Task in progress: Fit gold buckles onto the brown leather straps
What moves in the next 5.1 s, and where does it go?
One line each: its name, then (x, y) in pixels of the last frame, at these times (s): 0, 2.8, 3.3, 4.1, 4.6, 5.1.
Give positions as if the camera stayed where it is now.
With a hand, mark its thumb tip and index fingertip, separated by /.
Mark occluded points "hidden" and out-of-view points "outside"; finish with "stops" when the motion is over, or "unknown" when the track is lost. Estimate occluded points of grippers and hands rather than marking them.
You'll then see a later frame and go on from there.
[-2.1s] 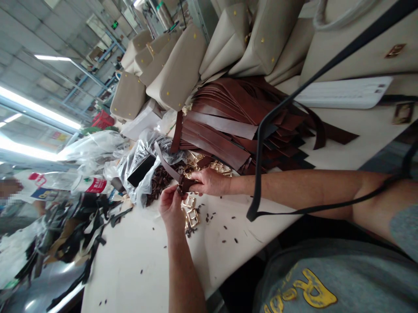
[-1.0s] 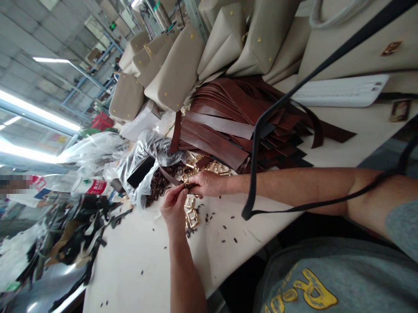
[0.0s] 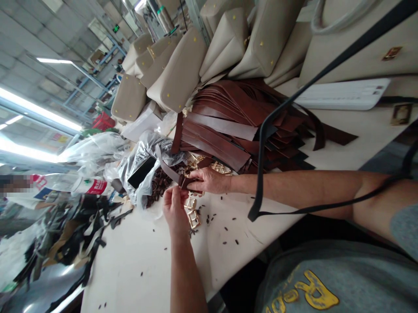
brown leather strap: (166, 169) (156, 200) (156, 198) (158, 187) (154, 189) (81, 249)
gold buckle: (182, 181) (206, 196) (208, 194) (203, 193) (200, 193) (145, 246)
small brown leather loop: hidden (185, 199) (182, 194) (187, 186) hidden hidden
left hand: (177, 188)/(179, 188) (176, 197)/(185, 192) (177, 189)/(183, 184) (185, 185)/(187, 177) (186, 186)/(188, 178) (114, 242)/(106, 232)

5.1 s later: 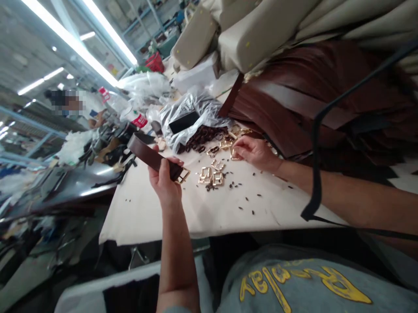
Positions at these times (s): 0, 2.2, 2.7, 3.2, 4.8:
brown leather strap: hidden hidden (196, 138) (247, 169) (179, 160)
brown leather strap: hidden hidden (217, 125) (264, 163) hidden
left hand: (166, 158)/(159, 149) (279, 128)/(299, 118) (230, 126)/(233, 118) (238, 159)/(239, 158) (158, 159)/(152, 163)

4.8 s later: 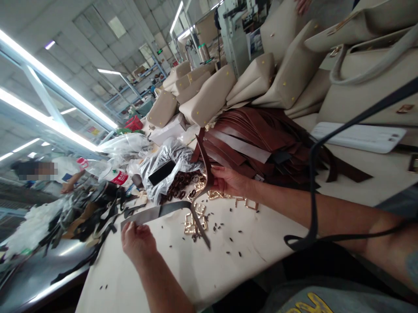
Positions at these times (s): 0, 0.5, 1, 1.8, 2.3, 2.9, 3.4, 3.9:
brown leather strap: (163, 210) (146, 228) (126, 251) stops
brown leather strap: hidden (229, 182) (226, 163) (238, 166) (241, 168) (245, 170) (251, 166) (254, 162)
gold buckle: hidden hidden hidden hidden hidden (200, 209) (191, 209) hidden

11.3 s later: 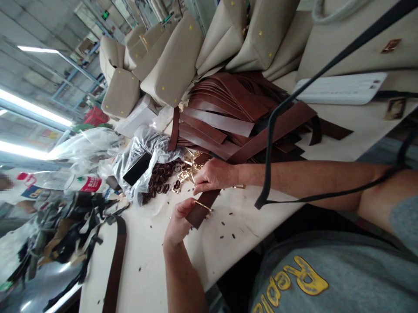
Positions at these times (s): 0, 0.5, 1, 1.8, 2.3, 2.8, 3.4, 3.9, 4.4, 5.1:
brown leather strap: (247, 151) (160, 170) (176, 161) (167, 151) (167, 157) (168, 159) (167, 158) (168, 157) (168, 158) (167, 161)
gold buckle: (202, 205) (139, 220) (190, 184) (182, 176) (185, 177) (184, 176) (183, 178) (184, 179) (183, 180) (185, 182)
small brown leather loop: hidden hidden hidden hidden hidden hidden hidden (178, 184) (182, 183) (190, 189)
left hand: (204, 211)/(202, 209) (148, 216)/(149, 214) (195, 189)/(192, 185) (201, 185)/(203, 183) unknown

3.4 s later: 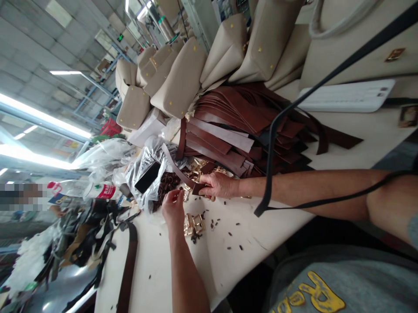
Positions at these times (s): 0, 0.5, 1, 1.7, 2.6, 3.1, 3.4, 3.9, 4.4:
brown leather strap: (175, 169) (176, 167) (176, 168) (175, 171) (174, 168) (178, 167) (177, 166) (165, 175) (166, 177)
gold buckle: (190, 187) (191, 188) (190, 189) (192, 191) (194, 185) (198, 189) (200, 191) (205, 195) hidden
small brown leather loop: hidden (186, 193) (189, 192) (197, 198) (202, 193) (196, 195) (196, 188) stops
left hand: (183, 191)/(182, 192) (190, 193)/(189, 195) (191, 194)/(190, 193) (197, 199)/(193, 197) (201, 196)/(198, 192) (201, 195)/(199, 193) (197, 192)/(195, 192) (191, 192)/(191, 192) (190, 193)/(192, 193)
right hand: (200, 193)/(202, 192) (200, 192)/(201, 189) (201, 194)/(203, 189) (203, 198)/(204, 194) (208, 196)/(209, 193) unknown

